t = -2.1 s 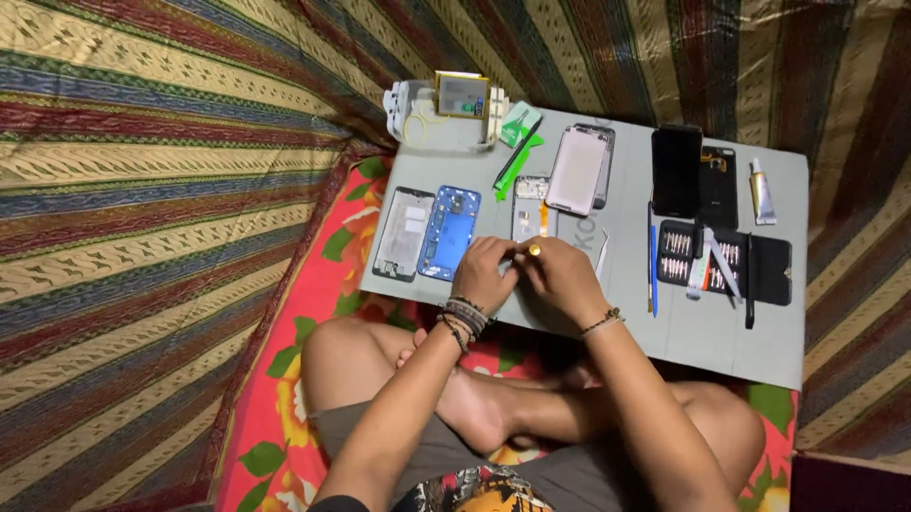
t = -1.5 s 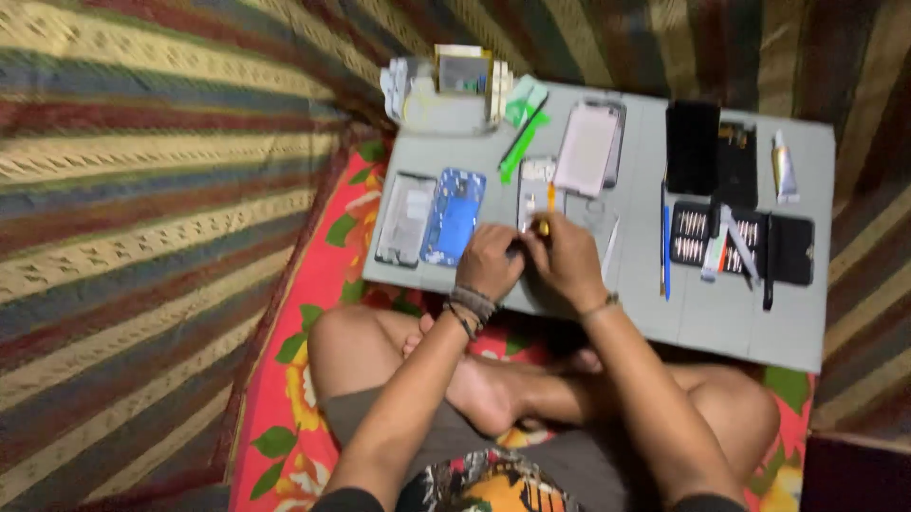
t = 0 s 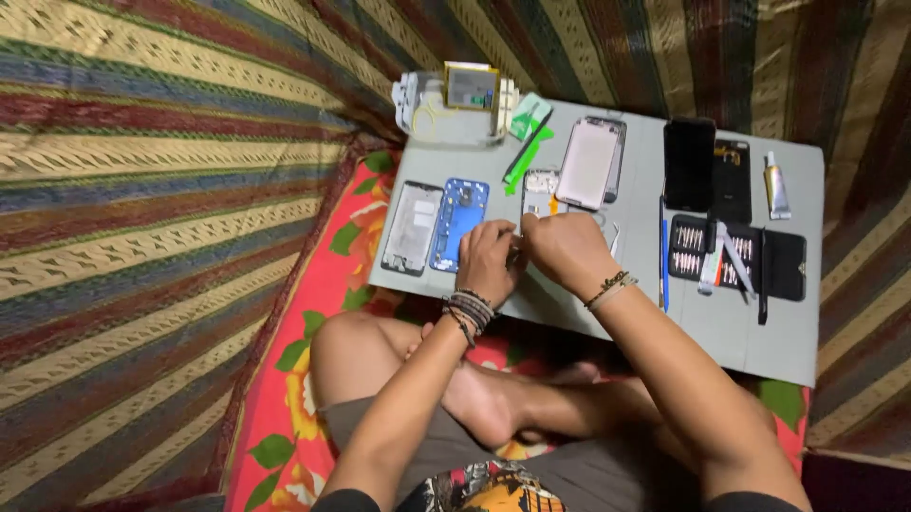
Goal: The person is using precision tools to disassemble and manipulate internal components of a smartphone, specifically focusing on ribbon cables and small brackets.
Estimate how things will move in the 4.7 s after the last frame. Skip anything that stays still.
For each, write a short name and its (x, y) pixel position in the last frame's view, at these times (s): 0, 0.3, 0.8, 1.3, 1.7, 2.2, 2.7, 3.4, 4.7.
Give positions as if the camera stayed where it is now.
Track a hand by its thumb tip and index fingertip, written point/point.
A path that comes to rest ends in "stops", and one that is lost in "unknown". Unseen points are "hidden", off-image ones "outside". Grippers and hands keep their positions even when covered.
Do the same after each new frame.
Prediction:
gold precision screwdriver: hidden hidden (575, 194) (584, 205) (587, 194) (540, 219) (46, 5) hidden hidden
right hand: (538, 233)/(541, 237) (538, 231)/(542, 231) (534, 236)/(533, 236) (536, 231)/(537, 233) (535, 232)/(536, 233) (533, 236)/(528, 234) (571, 232)/(577, 222) (574, 259)/(580, 247) (574, 258)/(572, 255)

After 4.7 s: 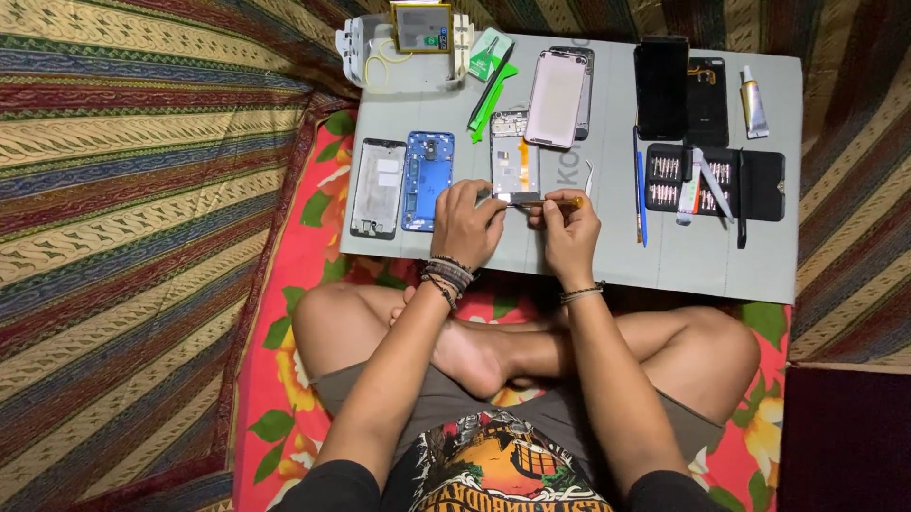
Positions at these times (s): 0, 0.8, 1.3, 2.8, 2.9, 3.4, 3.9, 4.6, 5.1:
left hand: (501, 209)/(502, 206) (501, 208)/(501, 205) (503, 211)/(502, 203) (509, 203)/(510, 200) (508, 205)/(513, 199) (511, 207)/(512, 200) (502, 201)/(502, 188) stops
right hand: (550, 202)/(548, 198) (529, 223)/(525, 216) (535, 206)/(537, 199) (521, 191)/(529, 184) (515, 193)/(525, 174) (526, 193)/(525, 190) (560, 188)/(565, 180) (551, 190)/(556, 184) (545, 190)/(550, 183)

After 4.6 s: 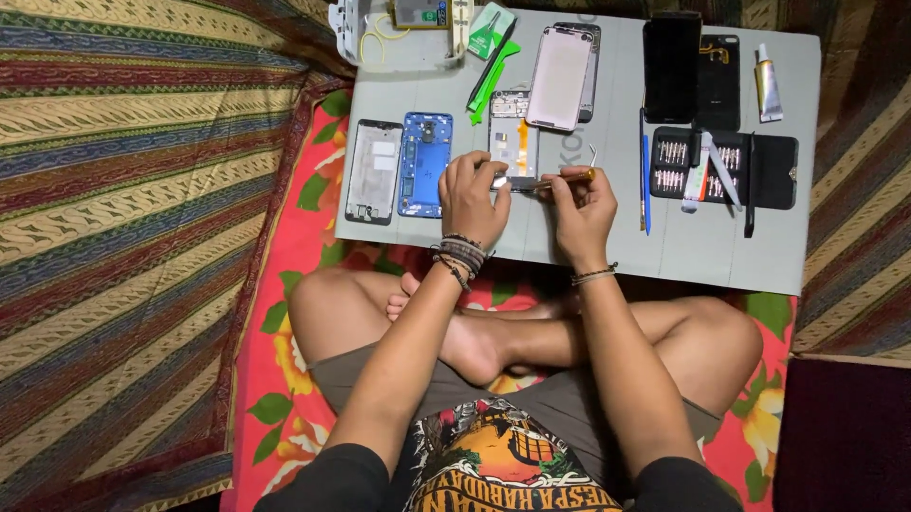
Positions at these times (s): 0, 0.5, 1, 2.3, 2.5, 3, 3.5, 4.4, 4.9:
left hand: (506, 185)/(504, 171) (506, 185)/(504, 175) (505, 185)/(503, 175) (508, 198)/(513, 187) (515, 199)/(515, 187) (501, 183)/(508, 173) (494, 183)/(502, 175) (513, 195)/(513, 188) (514, 197)/(519, 187)
right hand: (557, 178)/(562, 172) (551, 178)/(556, 171) (553, 175)/(559, 169) (515, 187)/(522, 164) (526, 183)/(528, 179) (549, 176)/(551, 170) (546, 177)/(550, 172) (518, 179)/(526, 175) (528, 183)/(530, 180)

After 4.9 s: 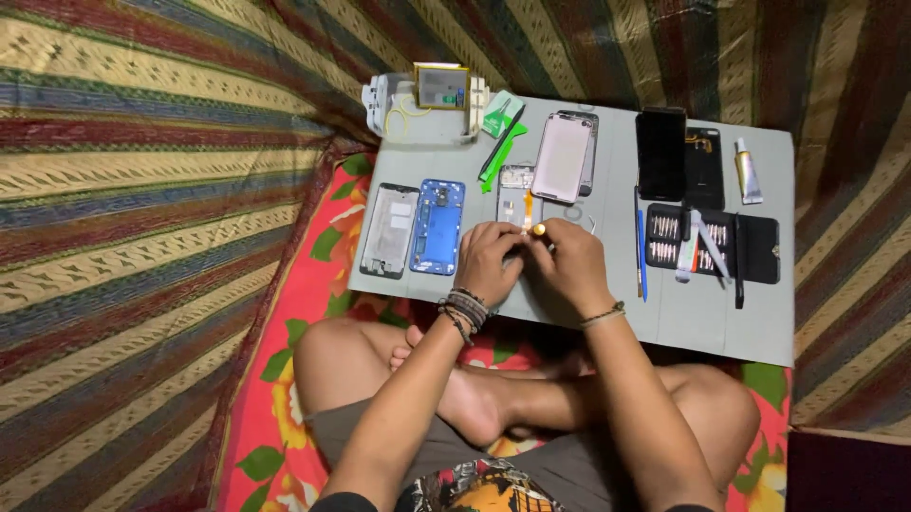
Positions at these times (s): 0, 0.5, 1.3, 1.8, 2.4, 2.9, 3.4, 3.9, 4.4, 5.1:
right hand: (534, 244)/(537, 241) (531, 243)/(532, 235) (530, 243)/(539, 239) (538, 244)/(538, 242) (557, 238)/(556, 236) (557, 238)/(555, 237) (537, 257)/(536, 253) (533, 244)/(539, 238) (526, 248)/(534, 241) (528, 246)/(527, 240)

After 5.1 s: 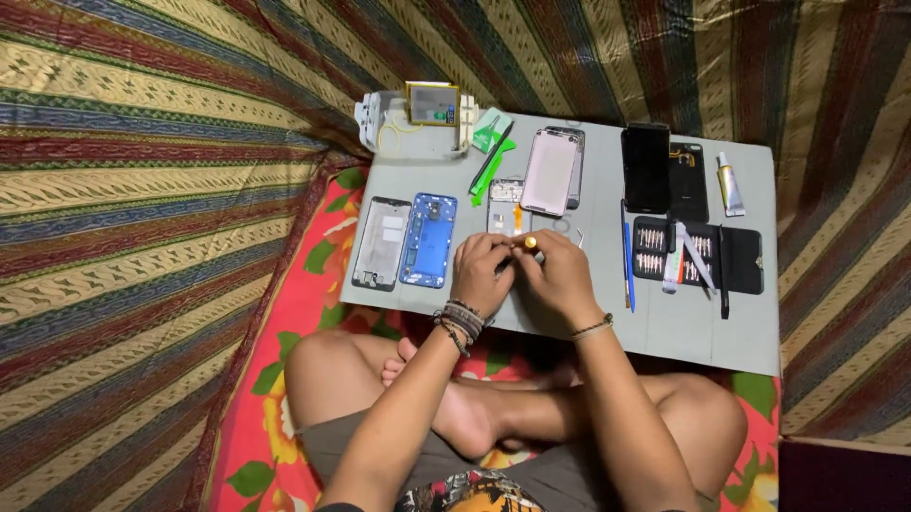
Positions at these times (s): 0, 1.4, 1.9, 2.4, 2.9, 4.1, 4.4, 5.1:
left hand: (511, 262)/(513, 261) (521, 267)/(515, 250) (523, 269)/(521, 258) (522, 267)/(520, 258) (521, 265)/(519, 257) (522, 269)/(520, 258) (525, 267)/(522, 254) (525, 289)/(522, 259)
right hand: (517, 255)/(515, 248) (571, 247)/(570, 245) (569, 241)/(561, 247) (563, 242)/(557, 248) (554, 245)/(551, 249) (551, 256)/(545, 250) (552, 266)/(550, 260) (559, 258)/(552, 249)

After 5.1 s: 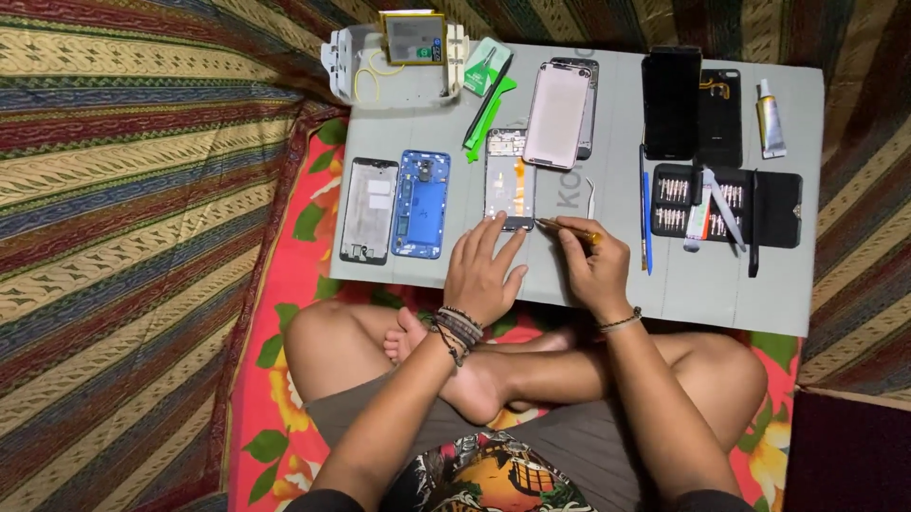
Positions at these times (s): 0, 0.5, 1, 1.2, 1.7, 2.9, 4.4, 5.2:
left hand: (527, 262)/(523, 229) (525, 263)/(523, 230) (524, 264)/(522, 230) (519, 264)/(522, 234) (528, 231)/(527, 218) (524, 245)/(515, 213) (507, 265)/(506, 246) (506, 267)/(501, 252)
right hand: (564, 229)/(558, 219) (564, 230)/(557, 220) (552, 227)/(549, 216) (549, 221)/(546, 211) (551, 221)/(550, 215) (546, 218)/(557, 208) (534, 208)/(533, 210) (504, 218)/(509, 218)

